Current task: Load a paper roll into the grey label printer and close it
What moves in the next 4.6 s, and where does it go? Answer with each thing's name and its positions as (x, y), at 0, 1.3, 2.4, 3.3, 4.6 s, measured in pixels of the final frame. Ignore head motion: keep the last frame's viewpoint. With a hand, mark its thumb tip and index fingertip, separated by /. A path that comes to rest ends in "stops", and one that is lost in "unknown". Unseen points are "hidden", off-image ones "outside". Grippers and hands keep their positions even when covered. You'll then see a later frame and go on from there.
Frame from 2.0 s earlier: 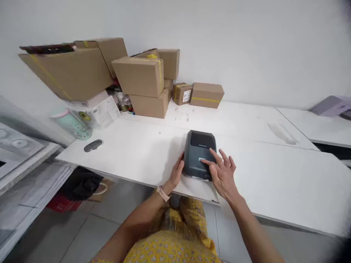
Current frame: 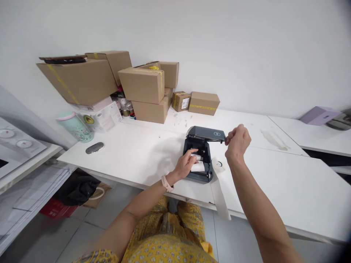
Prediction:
grey label printer: (200, 155) (199, 149) (199, 148) (199, 147) (199, 144)
small white paper roll: (197, 164) (197, 156) (244, 170) (220, 154) (220, 154)
large white label roll: (219, 167) (219, 167) (219, 167) (219, 167) (195, 153)
left hand: (195, 157)/(198, 151) (187, 146)/(186, 140) (189, 146)/(189, 136) (189, 146)/(189, 139) (188, 146)/(192, 146)
right hand: (242, 128)/(233, 137) (198, 151)/(196, 154) (241, 170)/(234, 163) (228, 177)/(229, 170) (197, 160)/(193, 148)

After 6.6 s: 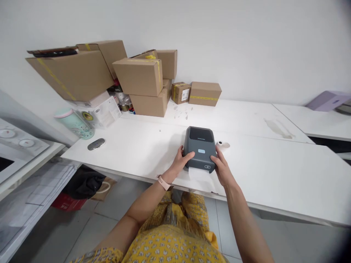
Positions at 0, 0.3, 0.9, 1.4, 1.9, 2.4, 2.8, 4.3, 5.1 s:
left hand: (193, 151)/(185, 144) (195, 155)/(191, 145) (198, 185)/(197, 191) (205, 176)/(202, 182) (205, 175)/(202, 180) (204, 176)/(201, 183) (204, 175)/(202, 182) (191, 166)/(183, 152) (193, 170)/(180, 153)
right hand: (211, 155)/(214, 145) (209, 156)/(211, 147) (216, 159)/(207, 150) (211, 159)/(201, 153) (207, 159)/(200, 154) (217, 160)/(218, 146) (206, 165)/(205, 153) (208, 158)/(200, 154) (206, 160)/(201, 153)

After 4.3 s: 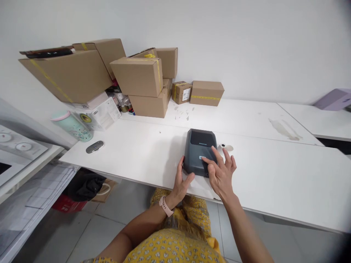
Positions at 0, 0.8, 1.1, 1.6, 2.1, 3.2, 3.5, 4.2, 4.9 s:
grey label printer: (201, 153) (201, 152) (201, 152) (201, 155) (203, 143) stops
small white paper roll: (224, 148) (224, 148) (224, 148) (224, 148) (224, 148) (224, 148) (224, 148) (224, 148) (237, 144)
large white label roll: hidden hidden hidden hidden (200, 150) (199, 151) (225, 159) (251, 175) (251, 175)
left hand: (192, 173)/(183, 157) (194, 176)/(181, 158) (194, 177)/(182, 159) (183, 167)/(182, 156) (186, 132)/(186, 124) (191, 142)/(187, 130) (191, 141)/(190, 132) stops
right hand: (211, 165)/(202, 159) (209, 167)/(203, 158) (206, 163)/(201, 159) (222, 170)/(220, 158) (229, 117)/(230, 106) (203, 157)/(196, 146) (227, 168)/(217, 147) (253, 152)/(246, 148) (237, 145)/(234, 141)

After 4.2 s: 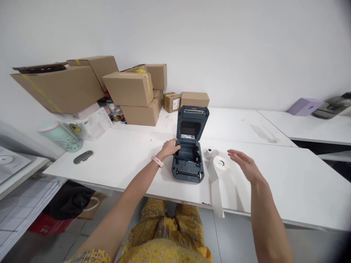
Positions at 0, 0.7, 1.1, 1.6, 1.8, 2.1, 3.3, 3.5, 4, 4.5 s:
small white paper roll: (210, 153) (218, 148) (215, 175) (211, 186) (201, 173) (189, 165) (197, 149) (201, 145) (185, 155) (186, 156)
left hand: (179, 147)/(178, 140) (180, 146)/(178, 140) (197, 159)/(203, 153) (218, 191)/(222, 182) (205, 177)/(207, 172) (195, 166)/(196, 155) (180, 155)/(180, 152) (183, 157)/(176, 145) (177, 157)/(178, 143) (177, 156)/(180, 155)
right hand: (234, 155)/(229, 151) (218, 149)/(216, 146) (219, 180)/(222, 182) (218, 185)/(215, 183) (218, 173)/(215, 168) (195, 162)/(190, 157) (196, 149)/(191, 144) (200, 149)/(195, 141) (189, 155)/(182, 150) (192, 157)/(186, 155)

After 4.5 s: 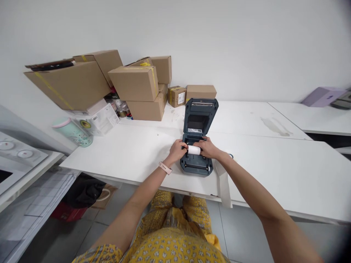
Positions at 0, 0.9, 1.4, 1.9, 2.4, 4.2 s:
grey label printer: (198, 139) (199, 137) (199, 137) (198, 144) (196, 152) (196, 152)
small white paper roll: (194, 150) (198, 156) (196, 153) (194, 152) hidden hidden
left hand: (184, 150)/(188, 149) (188, 159)/(193, 163) (197, 177)/(200, 181) (195, 180)/(200, 183) (194, 182)/(198, 182) (193, 174)/(187, 166)

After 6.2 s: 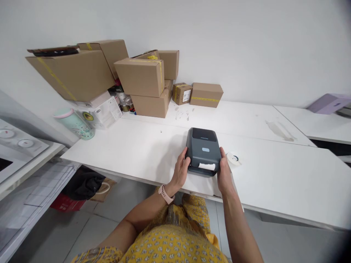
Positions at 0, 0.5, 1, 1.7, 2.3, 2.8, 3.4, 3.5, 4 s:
grey label printer: (203, 151) (203, 145) (203, 140) (202, 139) (203, 141) (203, 141) (202, 140) (203, 141) (202, 138)
small white paper roll: hidden (201, 151) (201, 151) (198, 152) (239, 141) (228, 146) (229, 146) (229, 146) hidden
large white label roll: (233, 161) (233, 161) (233, 161) (233, 161) (233, 161) (233, 161) (244, 167) (243, 168) (212, 164)
left hand: (188, 158)/(186, 148) (188, 138)/(188, 134) (197, 142)/(190, 135) (195, 143)/(191, 133) (192, 142)/(192, 133) stops
right hand: (222, 159)/(222, 148) (232, 112)/(229, 106) (215, 125)/(214, 133) (201, 152)/(199, 153) (234, 143)/(232, 136) (228, 146)/(231, 144) (227, 167)/(230, 156) (226, 166)/(229, 156) (211, 158)/(204, 144)

